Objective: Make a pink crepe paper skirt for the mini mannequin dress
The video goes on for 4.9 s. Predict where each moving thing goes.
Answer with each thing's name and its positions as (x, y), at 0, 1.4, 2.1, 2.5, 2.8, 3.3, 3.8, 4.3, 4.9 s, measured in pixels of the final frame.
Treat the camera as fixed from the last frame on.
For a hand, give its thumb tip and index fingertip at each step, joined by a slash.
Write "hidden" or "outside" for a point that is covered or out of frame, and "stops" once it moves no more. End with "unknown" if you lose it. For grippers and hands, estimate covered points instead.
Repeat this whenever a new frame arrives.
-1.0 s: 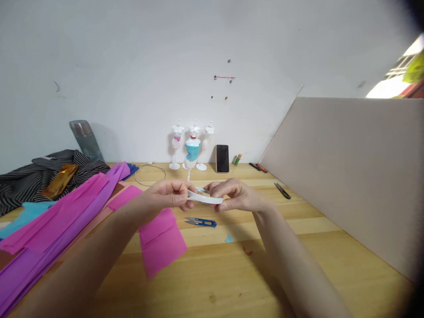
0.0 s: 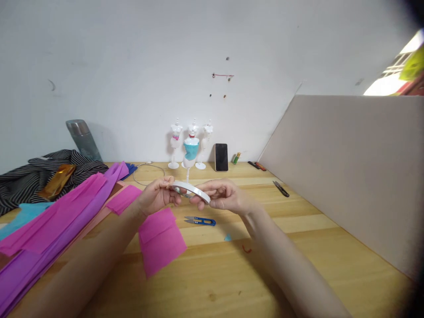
white double-sided tape roll: (191, 191) (187, 188) (181, 192) (180, 196) (182, 194) (183, 194) (183, 195) (184, 192) (183, 187)
left hand: (171, 185)/(167, 188) (170, 185)/(168, 188) (173, 184)/(175, 190) (175, 182)/(172, 189) (174, 185)/(170, 187) (174, 185)/(170, 186) (173, 183)/(170, 185) (173, 182)/(170, 184) (168, 179)/(165, 181)
right hand: (210, 206)/(194, 194) (208, 200)/(195, 186) (203, 199)/(180, 183) (188, 210)/(181, 205) (192, 207)/(187, 205) (195, 204)/(188, 203) (199, 209)/(186, 202) (198, 209)/(187, 199) (198, 205)/(186, 184)

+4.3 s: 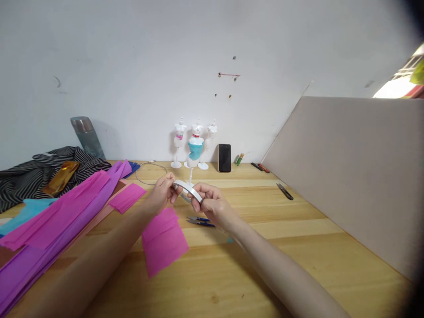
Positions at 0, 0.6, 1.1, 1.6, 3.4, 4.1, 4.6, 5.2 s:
white double-sided tape roll: (188, 192) (187, 187) (177, 182) (148, 160) (189, 190) (192, 191) (193, 191) (192, 188)
blue thread snips: (203, 222) (203, 222) (203, 222) (203, 222) hidden hidden hidden (212, 205)
left hand: (176, 181)/(173, 183) (172, 178)/(168, 180) (164, 171)/(160, 175) (149, 158)/(142, 166) (181, 182)/(179, 185) (183, 186)/(183, 187) (184, 188)/(184, 188) (182, 183)/(181, 185)
right hand: (202, 209)/(192, 199) (202, 205)/(191, 184) (195, 188)/(198, 196) (190, 195)/(197, 200) unknown

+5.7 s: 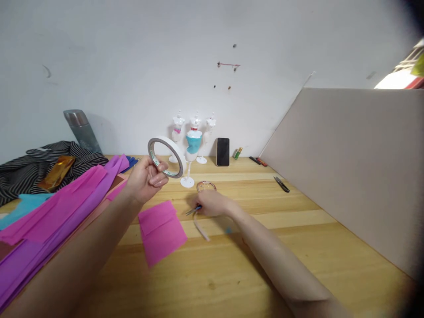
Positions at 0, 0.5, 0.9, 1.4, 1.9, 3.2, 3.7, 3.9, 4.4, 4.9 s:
white double-sided tape roll: (166, 157) (168, 157) (159, 151) (159, 148) (165, 146) (178, 207) (163, 190) (162, 197) (149, 188) (154, 191)
blue thread snips: (195, 209) (222, 192) (209, 214) (222, 215) (197, 209) hidden (218, 230) stops
large pink crepe paper piece: (162, 231) (162, 231) (162, 231) (162, 231) (162, 231) (162, 231) (162, 230) (163, 232) (170, 230) (183, 225)
short strip of white tape: (200, 231) (232, 219) (232, 220) (234, 221) stops
left hand: (160, 161)/(156, 163) (158, 161)/(156, 160) (150, 156)/(147, 156) (149, 155)/(146, 156) (153, 151)/(150, 158) (156, 207)/(153, 213) (143, 192)/(138, 195) (145, 191)/(143, 193) (138, 183)/(138, 186) (145, 188)/(144, 189)
right hand: (202, 211)/(200, 212) (227, 200)/(229, 204) (214, 231)/(216, 229) (221, 228)/(227, 228) (196, 206)/(200, 205) (187, 207)/(182, 203) (178, 211)/(171, 213) (178, 211)/(175, 213) (188, 204)/(188, 202) (199, 193)/(201, 193)

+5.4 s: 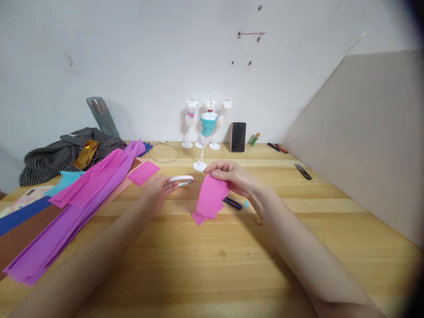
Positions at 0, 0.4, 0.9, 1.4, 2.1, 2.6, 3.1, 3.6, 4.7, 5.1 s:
large pink crepe paper piece: (211, 198) (213, 209) (210, 213) (208, 215) (208, 219) (212, 218) (227, 208) (214, 213) (216, 230) (219, 238)
left hand: (171, 178)/(168, 180) (177, 178)/(175, 183) (179, 180)/(177, 186) (180, 181)/(180, 183) (180, 182)/(180, 185) (182, 183)/(179, 187) (179, 179)/(178, 182) (175, 176)/(172, 181) (170, 175)/(167, 181) (171, 176)/(167, 182)
right hand: (210, 175)/(207, 173) (204, 188)/(201, 181) (198, 190)/(195, 187) (199, 194)/(194, 188) (194, 194)/(191, 193) (194, 189)/(192, 189) (219, 163)/(217, 168) (203, 169)/(199, 178) (205, 211)/(204, 214) (205, 215)/(205, 221)

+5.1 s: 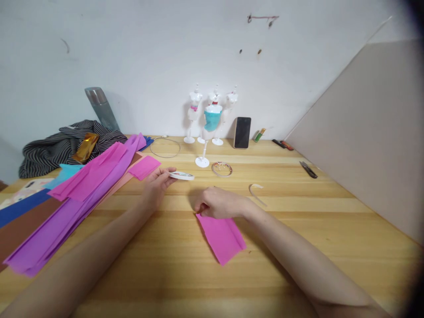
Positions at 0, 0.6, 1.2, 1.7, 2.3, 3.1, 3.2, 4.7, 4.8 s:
white double-sided tape roll: (182, 176) (186, 177) (193, 180) (199, 179) (199, 184) (195, 186) (194, 185) (187, 180) (187, 180)
large pink crepe paper piece: (221, 236) (220, 231) (221, 217) (222, 214) (226, 218) (217, 216) (219, 218) (207, 219) (208, 219)
left hand: (172, 171)/(168, 177) (177, 173)/(173, 180) (187, 180)/(182, 186) (196, 187)/(186, 189) (191, 191)/(189, 195) (189, 189)/(192, 195) stops
right hand: (207, 212)/(207, 218) (206, 200)/(207, 202) (211, 188)/(212, 188) (217, 185)/(218, 187) (221, 188)/(221, 189) (207, 188)/(209, 192) (205, 188)/(208, 193) (200, 188)/(204, 193) (199, 188)/(204, 194)

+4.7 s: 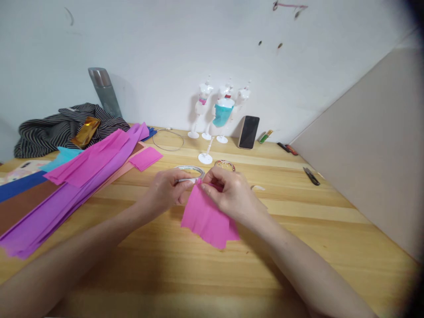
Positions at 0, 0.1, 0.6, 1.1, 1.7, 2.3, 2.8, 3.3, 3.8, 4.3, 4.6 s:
white double-sided tape roll: (190, 175) (190, 174) (191, 174) (190, 176) (190, 175) (188, 175) (188, 175) (187, 176) (184, 172) (182, 170) (182, 169)
right hand: (204, 184)/(208, 190) (203, 184)/(207, 190) (205, 181)/(211, 186) (203, 181)/(209, 186) (203, 183)/(208, 188) (203, 184)/(207, 190) (203, 184)/(208, 188) (202, 187)/(206, 190) (200, 185)/(208, 188) (203, 183)/(207, 189) (199, 186)/(199, 192)

